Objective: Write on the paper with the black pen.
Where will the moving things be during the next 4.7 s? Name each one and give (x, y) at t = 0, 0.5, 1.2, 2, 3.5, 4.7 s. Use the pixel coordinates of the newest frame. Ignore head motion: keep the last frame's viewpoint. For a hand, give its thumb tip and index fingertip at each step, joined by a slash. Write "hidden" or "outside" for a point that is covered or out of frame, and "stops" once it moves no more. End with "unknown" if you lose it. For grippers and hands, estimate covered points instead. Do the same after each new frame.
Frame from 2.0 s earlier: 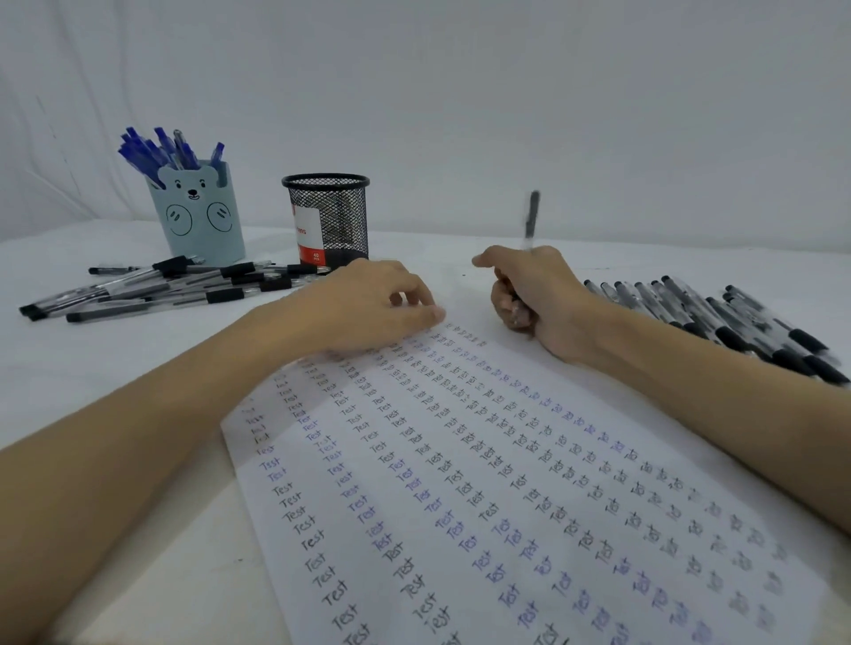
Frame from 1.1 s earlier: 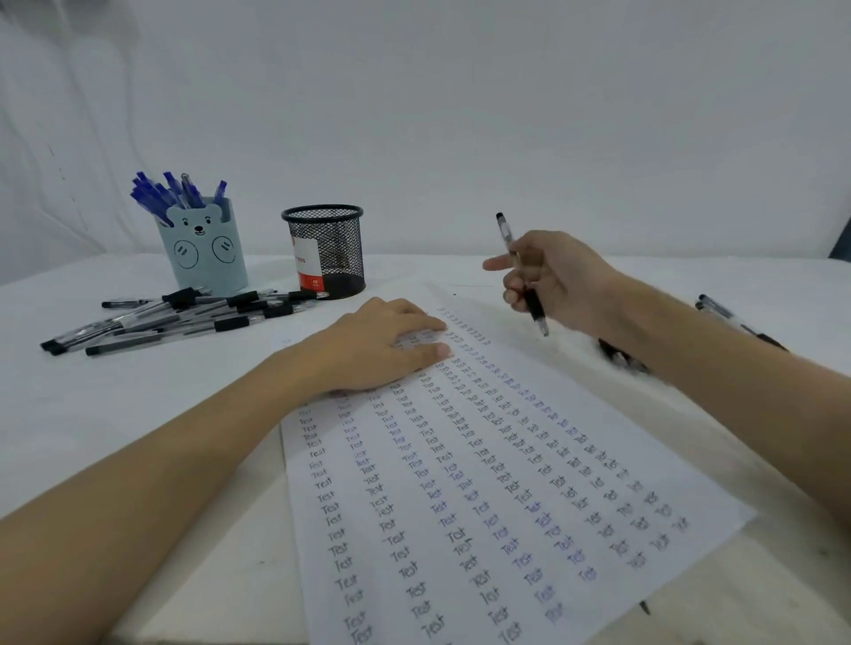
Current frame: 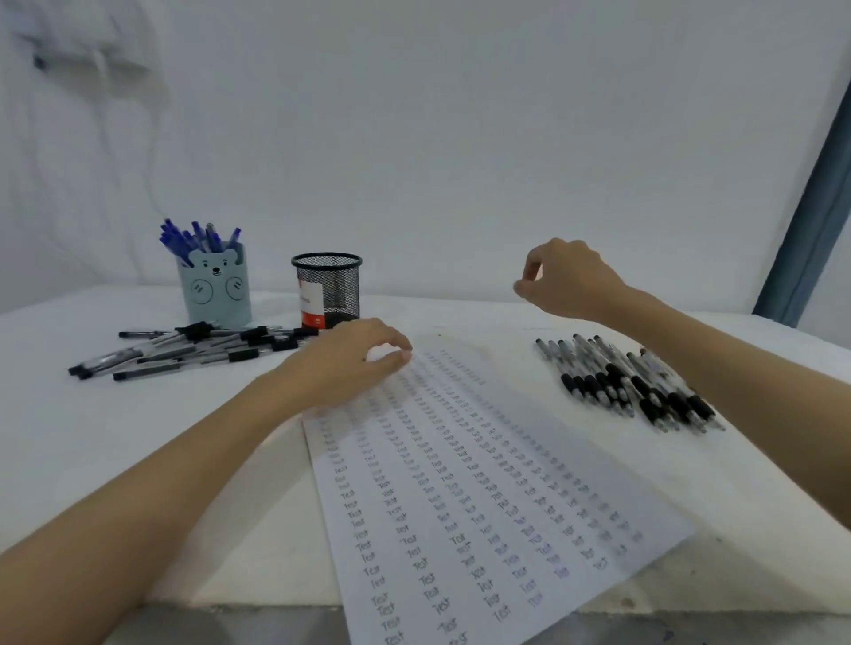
white paper sheet with handwriting: (459, 472) (336, 484) (336, 484) (504, 531) (480, 509) (474, 514)
black click pen: hidden hidden (248, 304) (542, 308) (501, 323) (505, 321)
left hand: (411, 349)/(416, 349) (106, 414)/(146, 407) (105, 410)/(141, 409) (414, 416)/(419, 399) (424, 366)/(438, 361) (424, 365)/(437, 362)
right hand: (527, 281)/(534, 284) (236, 345)/(222, 342) (279, 322)/(262, 316) (562, 218)/(547, 304) (472, 359)/(498, 359) (479, 358)/(499, 361)

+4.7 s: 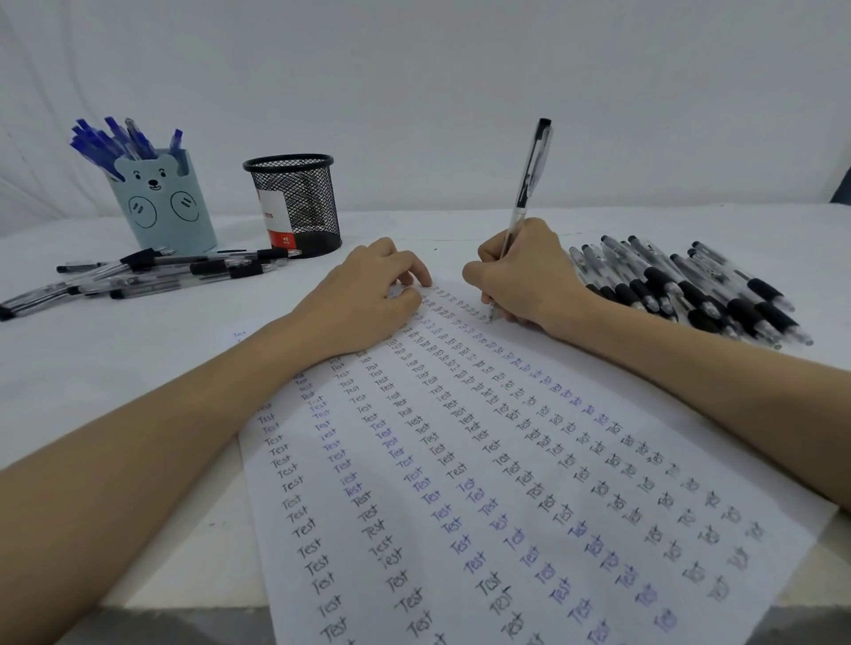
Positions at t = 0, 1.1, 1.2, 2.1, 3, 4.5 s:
white paper sheet with handwriting: (479, 459) (476, 448) (481, 434) (510, 422) (435, 394) (495, 450)
black click pen: (517, 219) (557, 228) (564, 224) hidden hidden hidden
left hand: (417, 285)/(435, 280) (468, 316)/(464, 284) (473, 310)/(468, 291) (456, 300)/(456, 281) (82, 325)/(104, 320) (408, 312)/(419, 314)
right hand: (486, 271)/(509, 273) (535, 184)/(532, 218) (535, 187)/(529, 221) (634, 188)/(640, 207) (187, 268)/(173, 254) (478, 232)/(466, 254)

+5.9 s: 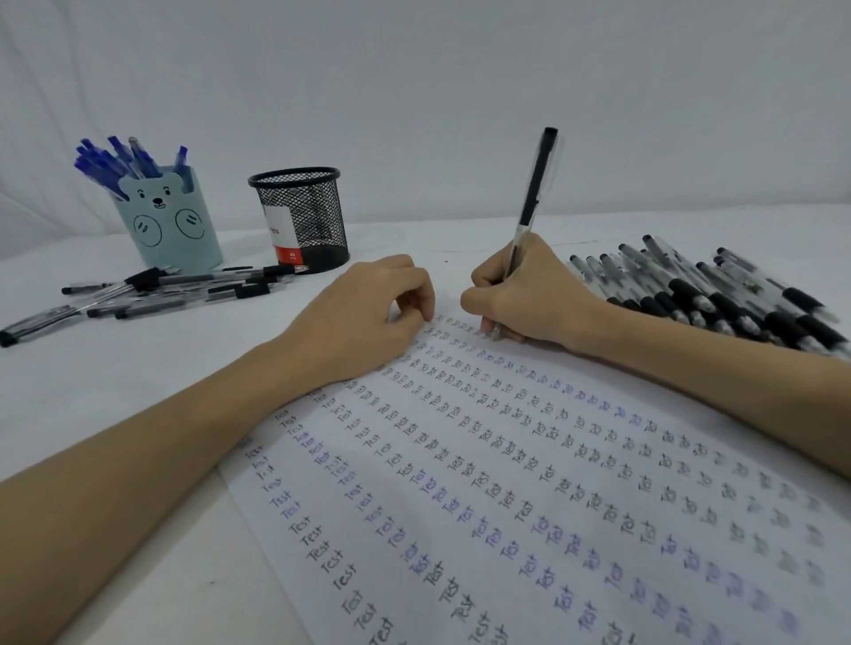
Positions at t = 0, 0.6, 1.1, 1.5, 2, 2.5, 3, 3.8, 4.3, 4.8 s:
white paper sheet with handwriting: (519, 472) (514, 475) (516, 476) (521, 468) (516, 447) (499, 440) (497, 445) (461, 434) stops
black click pen: (523, 233) (524, 230) (525, 229) (514, 256) (513, 251) (590, 240) (647, 276) hidden hidden hidden
left hand: (412, 310)/(431, 318) (412, 309)/(431, 319) (413, 309)/(432, 318) (451, 329)/(447, 317) (469, 327)/(464, 304) (478, 331)/(477, 313) (478, 327)/(478, 310) (137, 350)/(155, 348) (137, 349)/(153, 344) (256, 322)/(275, 323)
right hand: (473, 299)/(513, 305) (475, 294)/(512, 305) (479, 293)/(513, 299) (465, 252)/(495, 268) (478, 209)/(465, 259) (564, 228)/(571, 233) (602, 260)/(629, 248) (233, 291)/(231, 288) (235, 294)/(218, 280) (362, 196)/(368, 215)

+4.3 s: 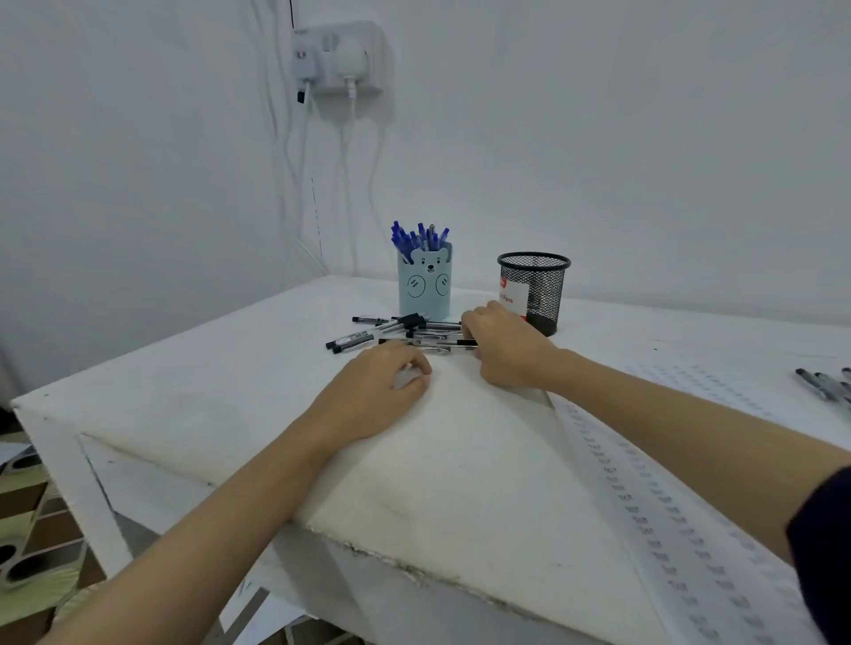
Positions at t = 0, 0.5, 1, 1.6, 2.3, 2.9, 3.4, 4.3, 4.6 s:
white paper sheet with handwriting: (691, 505) (691, 505) (771, 559) (737, 560) (735, 573) (737, 575) (735, 579) (742, 576) (742, 573)
black click pen: hidden (659, 302) (844, 337) (774, 328) (765, 343) (769, 342) (772, 340) (783, 365) (767, 361)
left hand: (425, 375)/(431, 373) (531, 376)/(538, 379) (681, 448)/(662, 426) (668, 391)/(681, 382) (675, 400)/(695, 399) (675, 400)/(696, 400) (673, 399)/(692, 398) (696, 417)/(699, 401) (698, 418)/(696, 402)
right hand: (481, 346)/(469, 332) (642, 297)/(646, 313) outside/(810, 317) (723, 338)/(745, 392) (720, 392)/(777, 399) (722, 393)/(779, 402) (725, 392)/(781, 402) (735, 363)/(791, 366) (760, 342)/(745, 347)

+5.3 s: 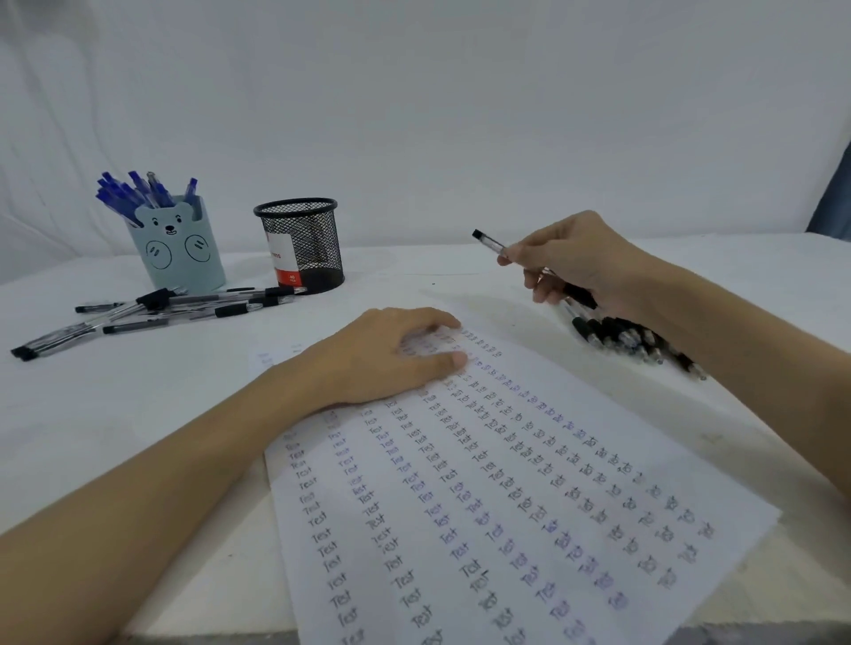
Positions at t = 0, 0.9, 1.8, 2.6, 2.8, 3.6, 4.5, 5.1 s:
white paper sheet with handwriting: (479, 479) (478, 465) (402, 421) (494, 463) (492, 465) (478, 488) (486, 495) (489, 497)
black click pen: (543, 271) (543, 311) stops
black click pen: hidden hidden (213, 296) (521, 217) (567, 242) (536, 266) (527, 267) (528, 265)
left hand: (467, 354)/(467, 324) (400, 329)/(407, 317) (132, 372)/(152, 359) (326, 362)/(340, 354) (365, 388)/(366, 362) (451, 338)/(458, 333) stops
right hand: (506, 250)/(503, 266) (484, 221)/(499, 244) (226, 288)/(224, 291) (523, 72)/(545, 186) (516, 201)/(501, 239) (474, 311)/(496, 336) (488, 319)/(517, 327) (491, 316)/(517, 322)

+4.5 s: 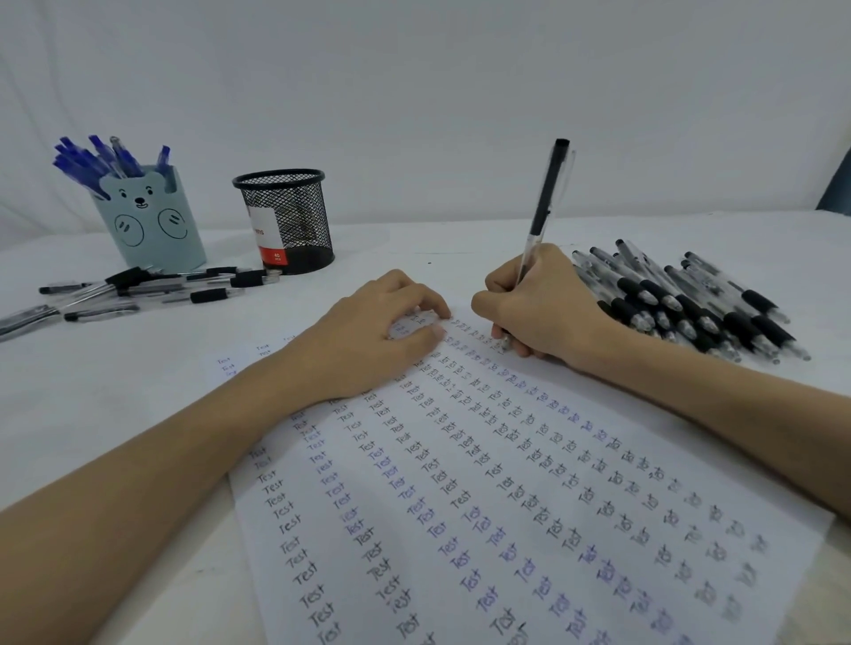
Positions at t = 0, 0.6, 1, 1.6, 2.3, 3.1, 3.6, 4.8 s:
white paper sheet with handwriting: (485, 485) (488, 487) (487, 489) (477, 470) (478, 470) (481, 439) (481, 439) (469, 460)
black click pen: (533, 243) (535, 242) (551, 234) (573, 229) (588, 285) hidden hidden hidden
black click pen: (157, 303) (157, 303) (157, 303) (157, 303) (157, 303) (157, 303) (157, 303) (598, 209)
left hand: (445, 326)/(457, 316) (445, 325)/(457, 315) (446, 325)/(458, 315) (461, 340)/(458, 319) (459, 339)/(459, 318) (184, 349)/(210, 338) (130, 360)/(154, 344) (431, 360)/(438, 335)
right hand: (489, 301)/(522, 310) (492, 298)/(522, 305) (491, 289)/(513, 305) (555, 186)/(529, 220) (561, 268)/(561, 268) (302, 235)/(318, 253) (198, 288)/(192, 280) (600, 74)/(631, 215)

